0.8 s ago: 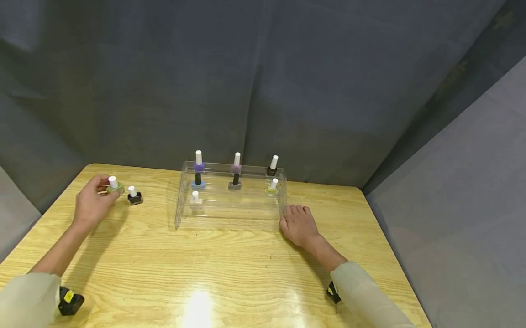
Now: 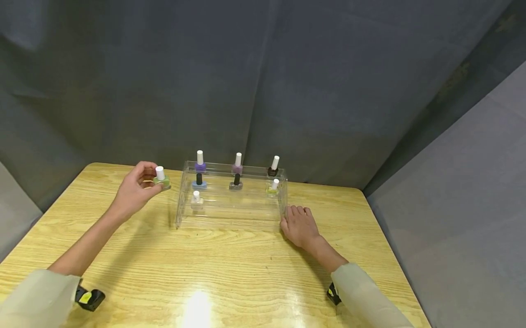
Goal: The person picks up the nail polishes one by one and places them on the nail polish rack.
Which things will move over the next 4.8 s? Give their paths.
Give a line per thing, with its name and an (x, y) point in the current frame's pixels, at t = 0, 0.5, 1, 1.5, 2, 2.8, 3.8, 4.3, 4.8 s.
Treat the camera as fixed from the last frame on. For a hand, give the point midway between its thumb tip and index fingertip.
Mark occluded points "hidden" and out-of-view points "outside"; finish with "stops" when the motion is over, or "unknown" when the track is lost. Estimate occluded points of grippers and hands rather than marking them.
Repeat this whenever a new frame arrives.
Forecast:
green nail polish bottle with white cap: (162, 179) (195, 182) (219, 194) (227, 196) (231, 199) stops
left hand: (172, 177) (205, 182) (229, 194) (237, 196) (240, 199) (241, 202) (236, 198) (198, 192) (143, 188)

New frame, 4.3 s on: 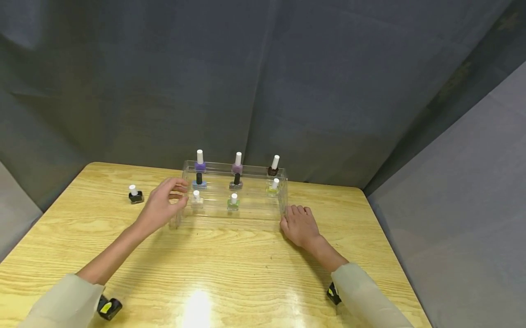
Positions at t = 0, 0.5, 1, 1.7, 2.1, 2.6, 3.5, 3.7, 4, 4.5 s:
black nail polish bottle with white cap: (135, 195) (135, 195) (135, 194) (137, 195) (139, 192) (155, 182) (226, 188) (242, 195) (256, 198) (267, 200)
left hand: (197, 191) (143, 187) (146, 190) (150, 195) (153, 193) (167, 182) (236, 188) (252, 194) (267, 198) (277, 199)

